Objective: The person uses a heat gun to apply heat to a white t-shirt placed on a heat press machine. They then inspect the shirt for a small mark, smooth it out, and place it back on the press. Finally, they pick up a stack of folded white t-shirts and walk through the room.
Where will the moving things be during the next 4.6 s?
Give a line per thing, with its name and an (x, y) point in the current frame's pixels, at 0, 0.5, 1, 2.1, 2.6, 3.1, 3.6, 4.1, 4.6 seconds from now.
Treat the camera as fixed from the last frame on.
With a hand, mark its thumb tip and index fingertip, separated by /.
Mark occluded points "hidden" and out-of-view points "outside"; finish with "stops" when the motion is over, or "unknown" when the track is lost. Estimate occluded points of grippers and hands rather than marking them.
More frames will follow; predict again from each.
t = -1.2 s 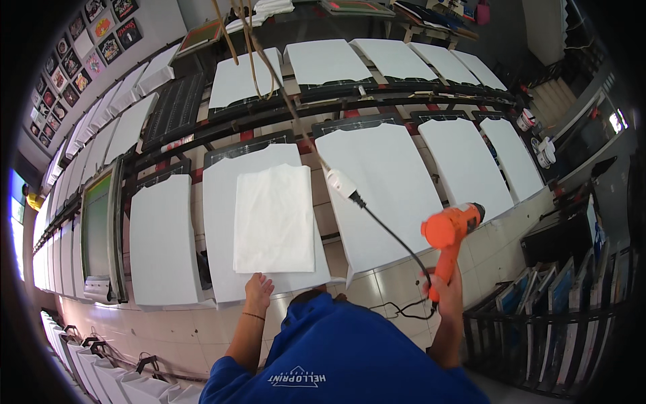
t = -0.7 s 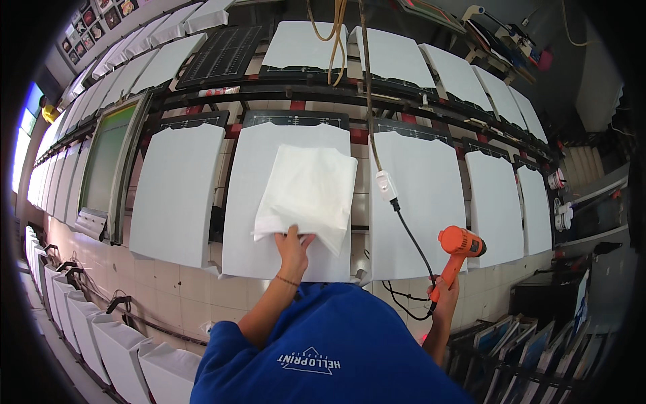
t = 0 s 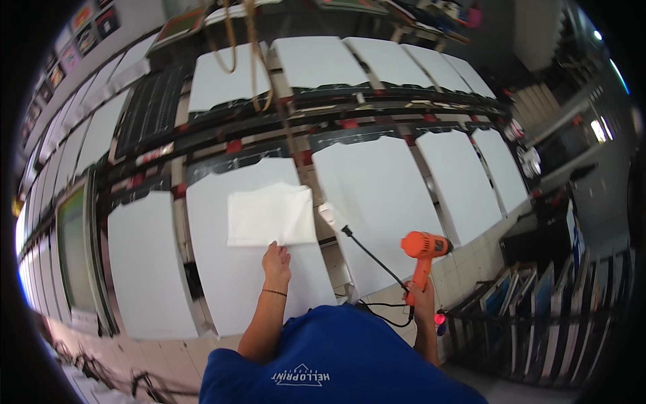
orange heat gun: (425, 248) (441, 236) (458, 236) hidden hidden hidden hidden hidden hidden
folded white t-shirt: (271, 216) (265, 228) (297, 283) (279, 371) outside outside outside outside (163, 392)
left hand: (273, 242)/(277, 243) (261, 230)/(262, 219) (284, 299)/(284, 277) outside outside outside outside outside outside
right hand: (410, 284)/(412, 278) (383, 258)/(393, 252) (388, 253)/(396, 242) (279, 385)/(270, 378) outside outside outside outside (142, 384)/(140, 379)

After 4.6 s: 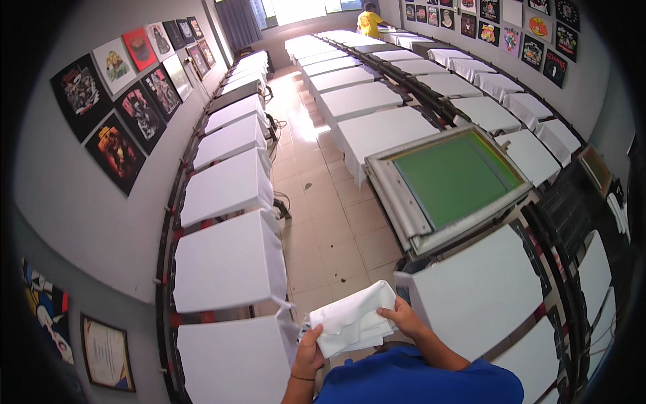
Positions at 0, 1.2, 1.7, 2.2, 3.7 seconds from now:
folded white t-shirt: (352, 319) (290, 114) (271, 99) (243, 67) hidden
left hand: (323, 328)/(329, 318) (278, 111)/(278, 108) (260, 95)/(260, 92) (248, 105)/(247, 106) (323, 155)/(324, 157)
right hand: (378, 311)/(376, 300) (298, 125)/(305, 122) (277, 101)/(276, 103) (248, 61)/(246, 62) (279, 144)/(281, 149)

